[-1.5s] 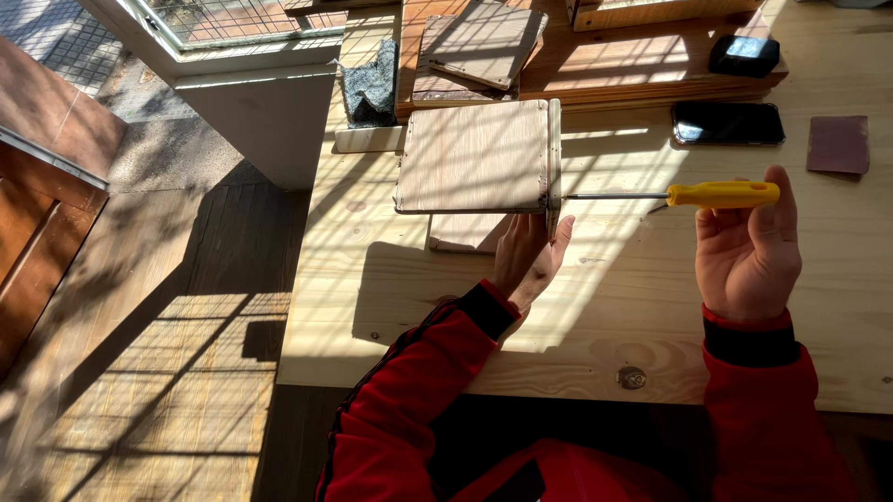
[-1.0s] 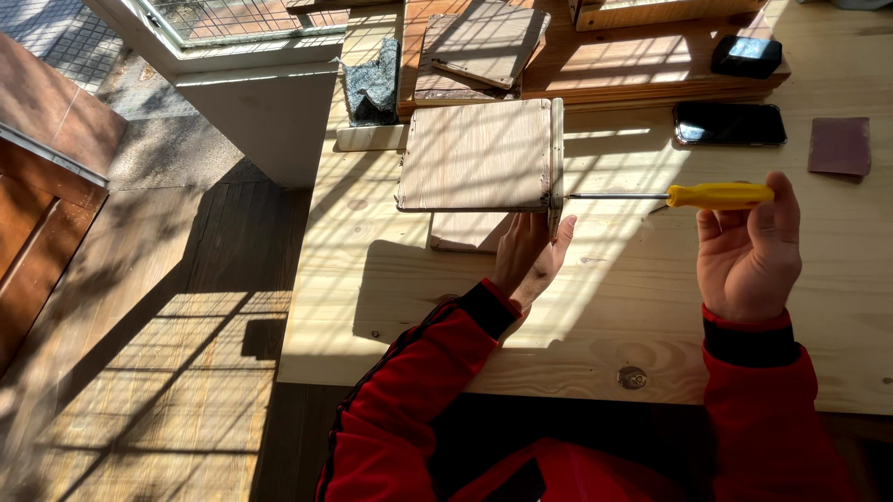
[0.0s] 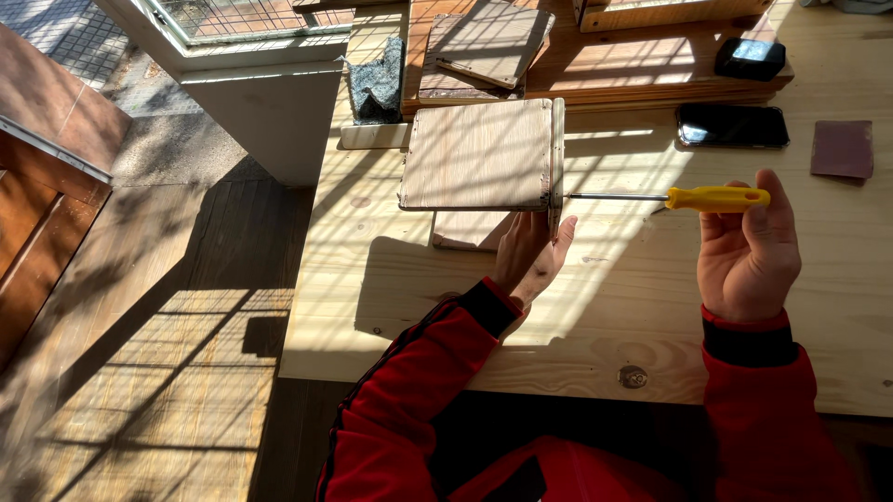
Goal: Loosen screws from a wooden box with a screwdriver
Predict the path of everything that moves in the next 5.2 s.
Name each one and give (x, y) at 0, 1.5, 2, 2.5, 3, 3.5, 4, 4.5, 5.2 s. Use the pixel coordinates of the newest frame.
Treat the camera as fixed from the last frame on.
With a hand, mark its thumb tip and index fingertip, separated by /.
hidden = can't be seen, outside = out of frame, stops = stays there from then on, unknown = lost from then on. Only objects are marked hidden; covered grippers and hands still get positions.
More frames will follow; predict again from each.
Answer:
yellow-handled screwdriver: (673, 198) (656, 210) (652, 214) (653, 212) (661, 211) (672, 205) (677, 190) (684, 190) (686, 188)
left hand: (574, 222)/(552, 188) (485, 435)/(486, 431) (430, 230)/(434, 240) (573, 454)/(575, 464) (587, 290)/(562, 304) (574, 234)/(566, 184) (478, 186)/(488, 214) (490, 189)/(481, 234) (493, 187)/(484, 234)
right hand: (754, 205)/(766, 175) (754, 210)/(736, 198) (751, 214)/(734, 203) (750, 212)/(734, 201) (747, 215)/(737, 192) (769, 206)/(765, 179) (765, 183)/(781, 156) (790, 187)/(787, 158) (786, 182)/(786, 158)

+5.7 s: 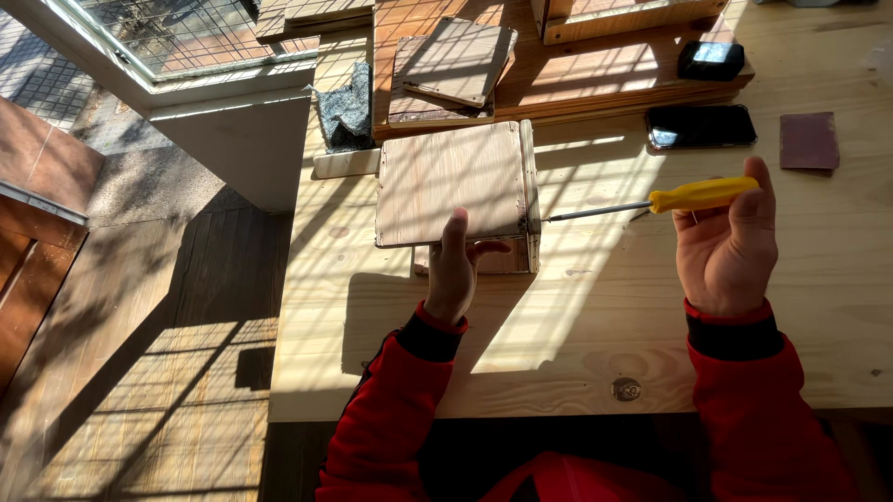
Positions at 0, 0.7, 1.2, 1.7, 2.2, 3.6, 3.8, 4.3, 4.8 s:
yellow-handled screwdriver: (656, 202) (655, 202) (655, 200) (656, 199) (656, 199) (665, 206) (664, 205) (663, 208) (676, 212)
left hand: (463, 213)/(458, 259) (462, 213)/(457, 258) (461, 212)/(465, 251) (462, 212)/(460, 252) (461, 214)/(468, 248) (463, 213)/(482, 236) (464, 214)/(475, 243) (463, 213)/(478, 236) (466, 214)/(466, 253)
right hand: (753, 192)/(753, 165) (769, 188)/(750, 171) (751, 187)/(748, 168) (746, 188)/(746, 169) (739, 188)/(751, 166) (759, 194)/(768, 176) (751, 205)/(756, 172) (756, 192)/(760, 176) (742, 211)/(776, 176)

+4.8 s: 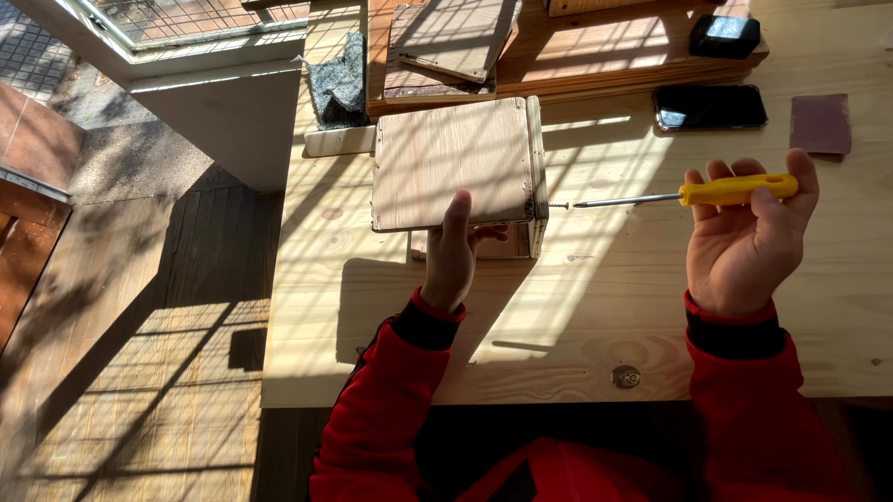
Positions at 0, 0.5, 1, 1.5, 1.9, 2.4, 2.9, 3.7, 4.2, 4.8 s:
yellow-handled screwdriver: (687, 195) (608, 228) (604, 219) (612, 217) (634, 242) (649, 153) (660, 144) (658, 143) stops
small metal screw: (558, 205) (558, 205) (558, 206) (567, 198) (564, 226) (561, 239) stops
left hand: (467, 195)/(465, 236) (466, 201)/(487, 205) (467, 197)/(493, 207) (465, 203)/(487, 211) (465, 195)/(485, 198) (465, 193)/(477, 225) (466, 196)/(474, 230) (466, 198)/(485, 226) (467, 199)/(468, 237) (465, 199)/(481, 224)
right hand: (756, 195)/(795, 159) (564, 223)/(570, 197) (575, 202)/(567, 204) (577, 198)/(574, 194) (572, 227)/(570, 215) (667, 129)/(672, 114) (765, 115)/(728, 119) (760, 120)/(724, 123) (758, 124)/(721, 128) (733, 117)/(717, 127)

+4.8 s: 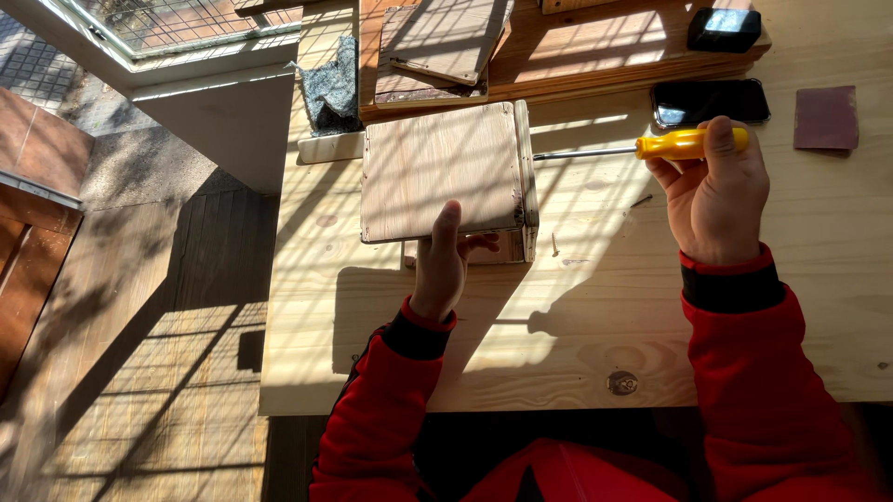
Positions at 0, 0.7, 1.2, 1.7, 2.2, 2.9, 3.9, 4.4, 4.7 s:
right hand: (725, 118)/(710, 127) (752, 121)/(754, 77) (718, 129)/(751, 89) (749, 123)/(750, 98) (725, 127)/(749, 95) (722, 126)/(738, 99) (723, 127)/(746, 91) (735, 124)/(753, 92) (764, 125)/(750, 99)

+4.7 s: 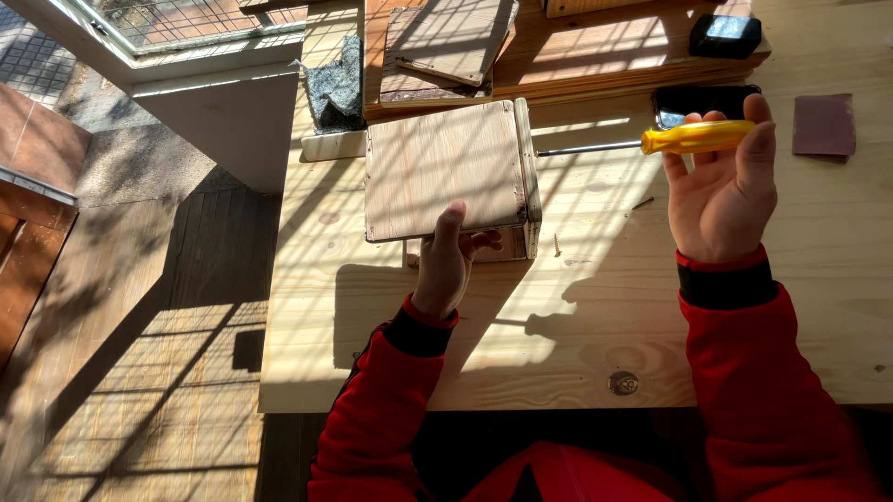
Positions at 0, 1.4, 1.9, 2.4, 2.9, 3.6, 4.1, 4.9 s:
right hand: (769, 129)/(754, 104) (761, 125)/(747, 101) (743, 121)/(746, 103) (738, 122)/(743, 101) (733, 125)/(742, 101) (734, 135)/(747, 99) (738, 122)/(750, 97) (762, 125)/(750, 108)

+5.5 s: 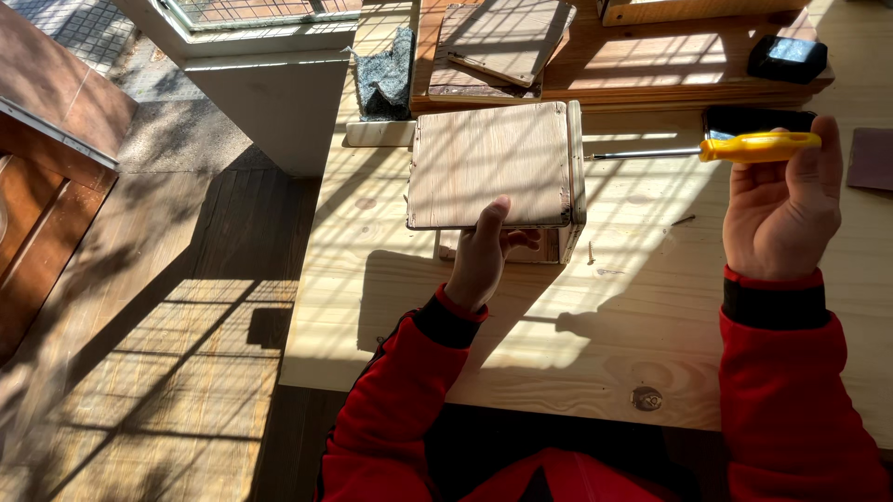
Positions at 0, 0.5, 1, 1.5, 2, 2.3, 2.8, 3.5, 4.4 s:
right hand: (808, 142)/(824, 122) (797, 146)/(818, 120) (820, 143)/(821, 121) (831, 149)/(825, 122) (803, 145)/(817, 120) (808, 142)/(818, 123) (804, 149)/(812, 123) (810, 150)/(819, 122) (823, 144)/(837, 115)

